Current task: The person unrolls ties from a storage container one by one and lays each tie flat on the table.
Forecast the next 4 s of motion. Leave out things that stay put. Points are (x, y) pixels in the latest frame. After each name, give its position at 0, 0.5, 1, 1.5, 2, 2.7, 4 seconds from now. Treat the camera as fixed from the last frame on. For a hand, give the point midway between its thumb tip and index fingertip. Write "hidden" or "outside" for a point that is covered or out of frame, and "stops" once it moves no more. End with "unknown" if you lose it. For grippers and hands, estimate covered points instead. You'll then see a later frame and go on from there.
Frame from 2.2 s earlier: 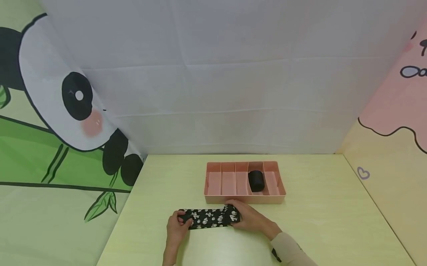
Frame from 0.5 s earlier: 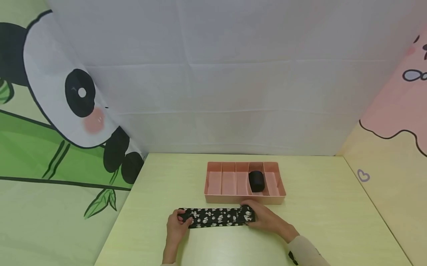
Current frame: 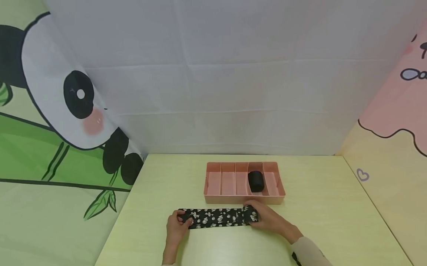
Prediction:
black tie with white floral pattern: (219, 217) (220, 217) (222, 217) (224, 217) (225, 217) (227, 217) (232, 217)
right hand: (240, 212) (243, 213) (247, 213) (250, 213) (254, 213) (258, 213) (269, 214)

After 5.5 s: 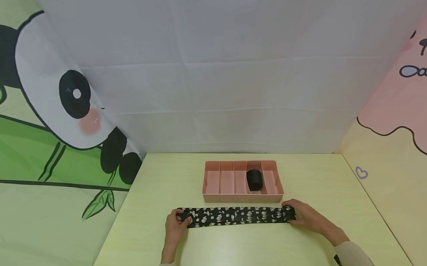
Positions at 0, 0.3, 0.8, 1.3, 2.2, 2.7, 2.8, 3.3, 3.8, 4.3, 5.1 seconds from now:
black tie with white floral pattern: (236, 216) (236, 216) (239, 216) (242, 216) (244, 215) (246, 216) (247, 215) (247, 215) (249, 215) (251, 215) (253, 215)
right hand: (279, 212) (280, 212) (286, 212) (290, 213) (295, 213) (299, 213) (300, 213) (303, 214) (306, 215) (310, 214) (314, 215)

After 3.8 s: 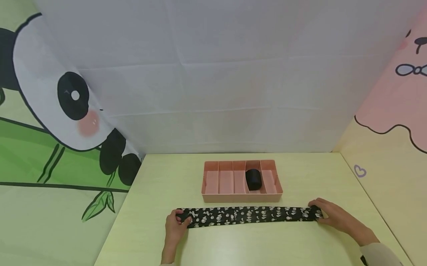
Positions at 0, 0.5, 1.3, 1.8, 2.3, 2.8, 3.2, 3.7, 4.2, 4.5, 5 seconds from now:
black tie with white floral pattern: (249, 214) (250, 214) (253, 215) (254, 215) (256, 214) (258, 214) (260, 215) (262, 215) stops
right hand: (305, 213) (309, 213) (313, 214) (316, 213) (319, 215) (323, 215) (325, 217) (329, 217) (333, 217) (334, 215) (336, 214)

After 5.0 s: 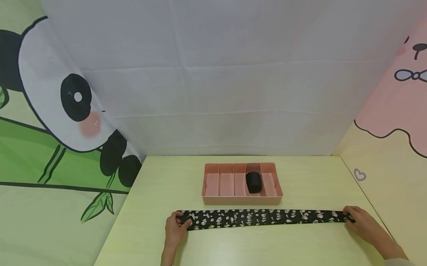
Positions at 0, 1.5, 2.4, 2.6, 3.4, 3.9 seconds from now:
right hand: (336, 218) (346, 213) (357, 211) (361, 211) stops

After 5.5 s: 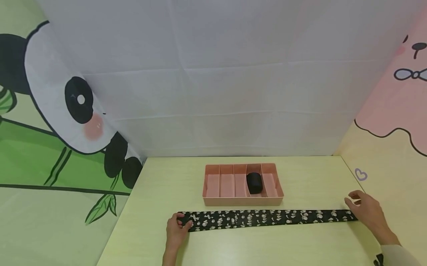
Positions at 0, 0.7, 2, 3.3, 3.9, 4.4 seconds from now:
right hand: (340, 197) (327, 190) (305, 179) (285, 174) (277, 171) (270, 171)

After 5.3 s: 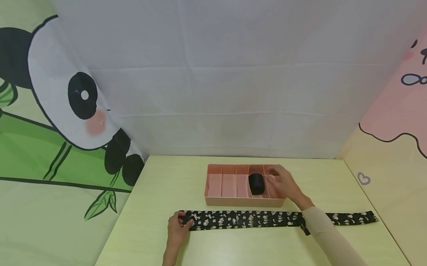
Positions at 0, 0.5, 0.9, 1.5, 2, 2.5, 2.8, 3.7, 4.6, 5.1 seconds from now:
rolled plain black tie: (257, 184) (257, 184) (257, 184) (257, 185) (258, 182) (258, 180) (258, 180) (259, 178) (260, 174) (262, 174)
right hand: (260, 174) (254, 176) (250, 178) (246, 182) (246, 180) (248, 179) (248, 179) (249, 177) (251, 172) (253, 173)

